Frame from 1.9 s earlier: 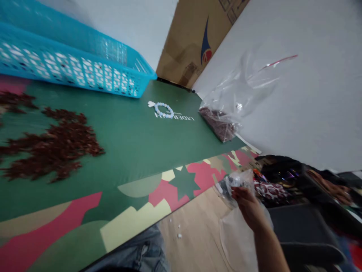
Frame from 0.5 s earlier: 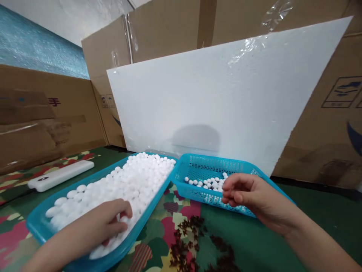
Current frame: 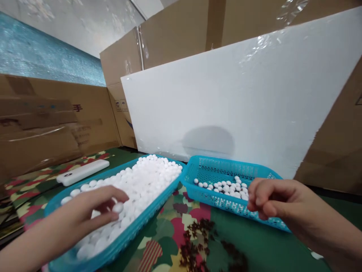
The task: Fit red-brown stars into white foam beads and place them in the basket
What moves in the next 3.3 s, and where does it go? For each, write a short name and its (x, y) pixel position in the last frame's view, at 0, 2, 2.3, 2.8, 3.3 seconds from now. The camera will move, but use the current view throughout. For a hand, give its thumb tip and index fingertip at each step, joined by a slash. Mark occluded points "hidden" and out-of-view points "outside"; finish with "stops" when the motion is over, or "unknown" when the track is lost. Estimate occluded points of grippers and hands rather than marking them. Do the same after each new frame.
white foam bead: (118, 207) hidden (213, 240) (210, 242) (333, 210)
red-brown star: hidden hidden (222, 239) (219, 244) outside
right hand: (251, 207)/(267, 214) (224, 247)/(227, 239) stops

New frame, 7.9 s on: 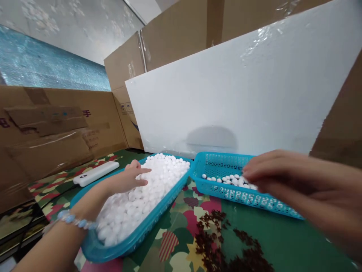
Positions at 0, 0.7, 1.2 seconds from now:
white foam bead: hidden (183, 203) (192, 222)
red-brown star: hidden (210, 208) (209, 226)
left hand: (148, 182)/(152, 173) (188, 213)/(187, 186) (196, 233)/(197, 213)

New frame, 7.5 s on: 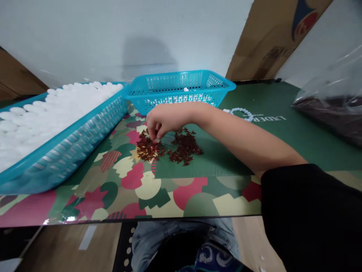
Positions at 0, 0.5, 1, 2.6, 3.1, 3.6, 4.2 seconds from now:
white foam bead: hidden hidden hidden (135, 134) (122, 125) (105, 113) (111, 116)
red-brown star: hidden (145, 131) hidden (153, 96) hidden hidden (113, 108)
right hand: (158, 137)/(152, 141) (157, 118)/(145, 133) (152, 118)/(150, 134) (160, 95)/(144, 93) (122, 103)/(117, 111) (124, 106)/(101, 83) (127, 111)/(106, 84)

